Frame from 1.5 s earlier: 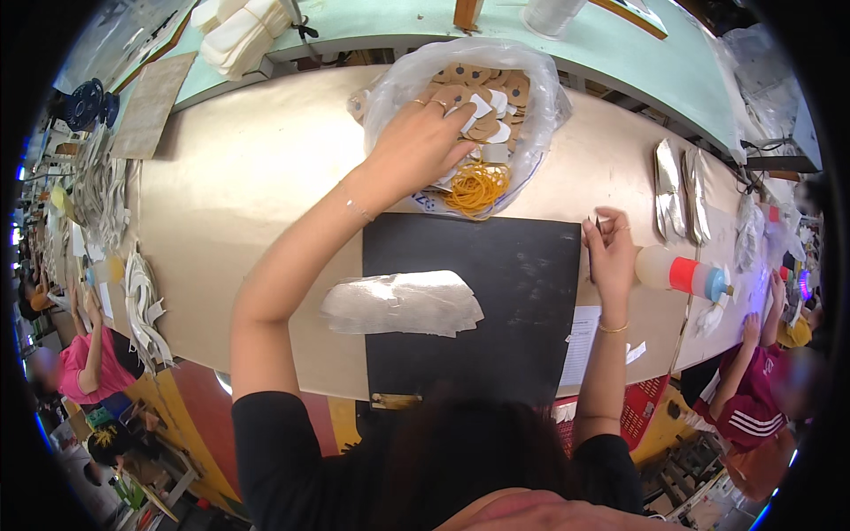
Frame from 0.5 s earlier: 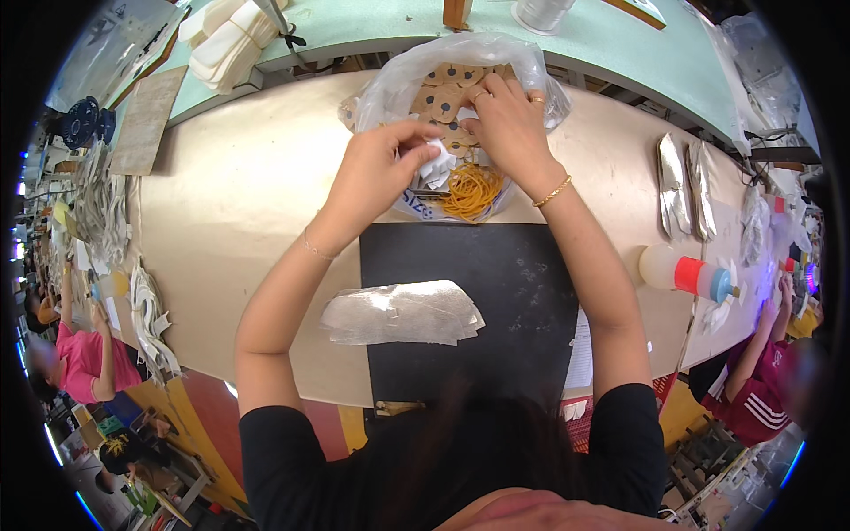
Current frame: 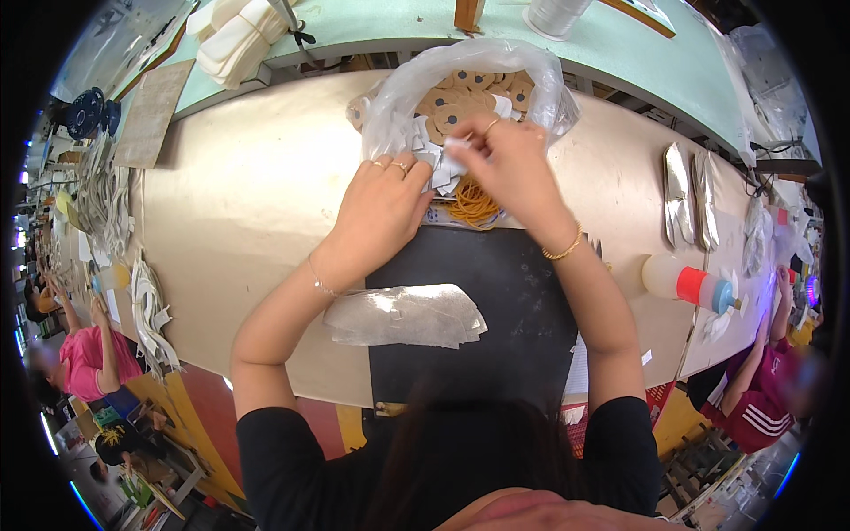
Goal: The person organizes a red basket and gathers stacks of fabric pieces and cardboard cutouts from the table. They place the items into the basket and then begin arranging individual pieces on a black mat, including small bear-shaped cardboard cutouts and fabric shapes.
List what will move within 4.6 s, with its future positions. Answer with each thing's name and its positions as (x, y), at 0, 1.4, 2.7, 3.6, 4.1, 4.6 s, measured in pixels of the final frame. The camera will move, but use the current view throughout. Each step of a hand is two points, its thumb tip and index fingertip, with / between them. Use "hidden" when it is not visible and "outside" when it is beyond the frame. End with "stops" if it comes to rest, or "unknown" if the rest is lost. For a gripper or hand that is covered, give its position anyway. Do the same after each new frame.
small bunch of brown cardboard cutouts: hidden (461, 134) (500, 285) stops
left hand: (426, 191)/(425, 174) (443, 143)/(444, 124) (477, 217)/(473, 205) (491, 240)/(496, 236) (489, 218)/(484, 212) (459, 119)/(458, 78)
right hand: (453, 155)/(457, 146) (463, 152)/(468, 122) (512, 277)/(518, 238) (506, 131)/(509, 123) (543, 134)/(529, 109) (524, 144)/(509, 116)

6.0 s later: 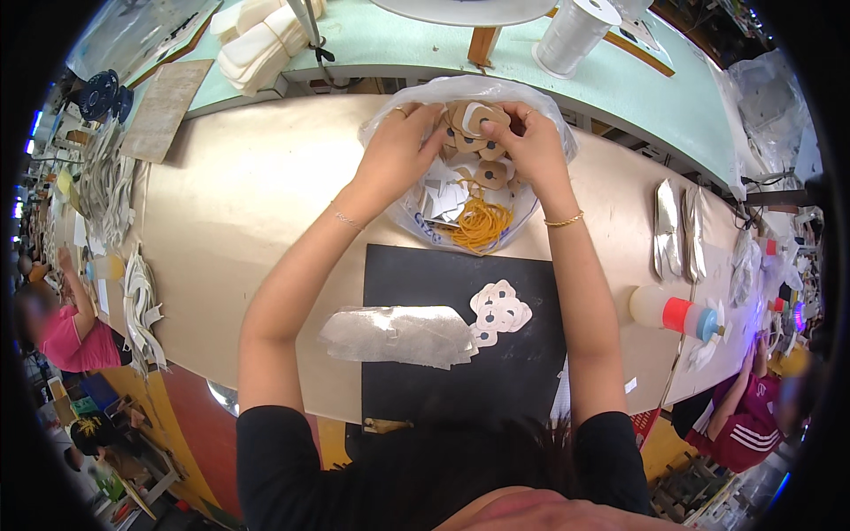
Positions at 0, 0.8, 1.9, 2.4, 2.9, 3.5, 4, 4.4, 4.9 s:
thick stack of brown cardboard cutouts: (462, 129) (447, 208) (463, 393) (467, 407) (456, 427) (444, 437) (444, 455) (431, 463) (433, 476)
left hand: (444, 133)/(439, 103) (442, 148)/(477, 158) (470, 341)/(485, 316) (456, 339)/(501, 345) (452, 372)/(476, 377) (455, 404)/(463, 394) (445, 438)/(463, 405) (437, 441)/(447, 420) (431, 446)/(440, 438)
right hand: (482, 125)/(489, 112) (459, 196)/(474, 170) (509, 370)/(512, 365) (485, 393)/(496, 366) (450, 423)/(453, 403) outside outside outside outside

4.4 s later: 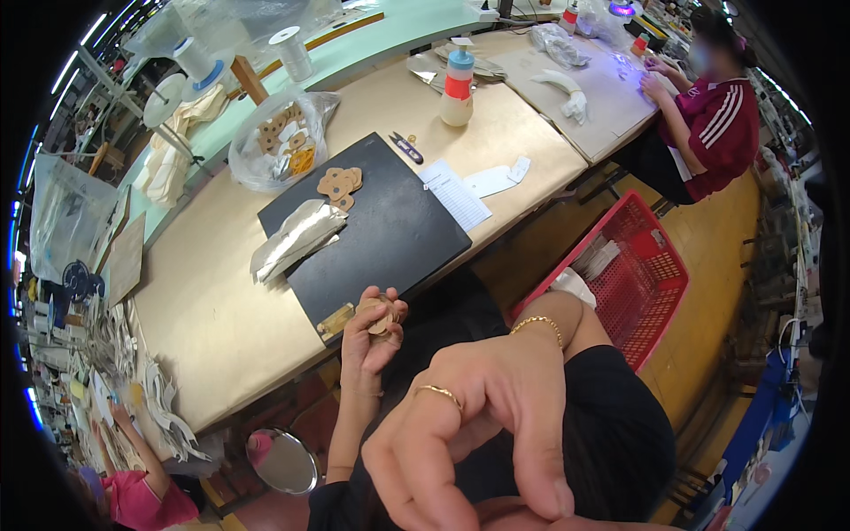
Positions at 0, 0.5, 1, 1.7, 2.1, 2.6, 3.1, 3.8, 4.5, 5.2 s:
glue squeeze bottle with red label and blue cap: (458, 90) (458, 90) (458, 90) (458, 90) (458, 90) (458, 90) (458, 90) (458, 90) (451, 83) (420, 90)
thick stack of brown cardboard cutouts: (375, 316) (378, 322) (350, 273) (365, 257) (372, 260) (366, 258) (365, 254) (371, 252) (365, 256) (360, 234)
small pale square scrap: (461, 41) (461, 41) (464, 47) (466, 53) (463, 37) (406, 195) stops
left hand: (378, 305)/(372, 283) (370, 306)/(371, 294) (349, 268)/(349, 252) (367, 251)/(365, 240) (375, 251)/(372, 242) (371, 249)/(365, 243) (369, 246)/(364, 240) (379, 246)/(372, 241) (375, 250)/(368, 243) (371, 224)/(364, 219)
right hand: (576, 505)/(481, 528) (575, 465)/(479, 502) (458, 214)/(385, 219) (461, 52)/(467, 50) (463, 40)/(462, 37) (409, 217)/(404, 199) (489, 117)/(439, 121) (488, 104)/(445, 100) (408, 115)/(420, 105) (426, 99)/(402, 95)

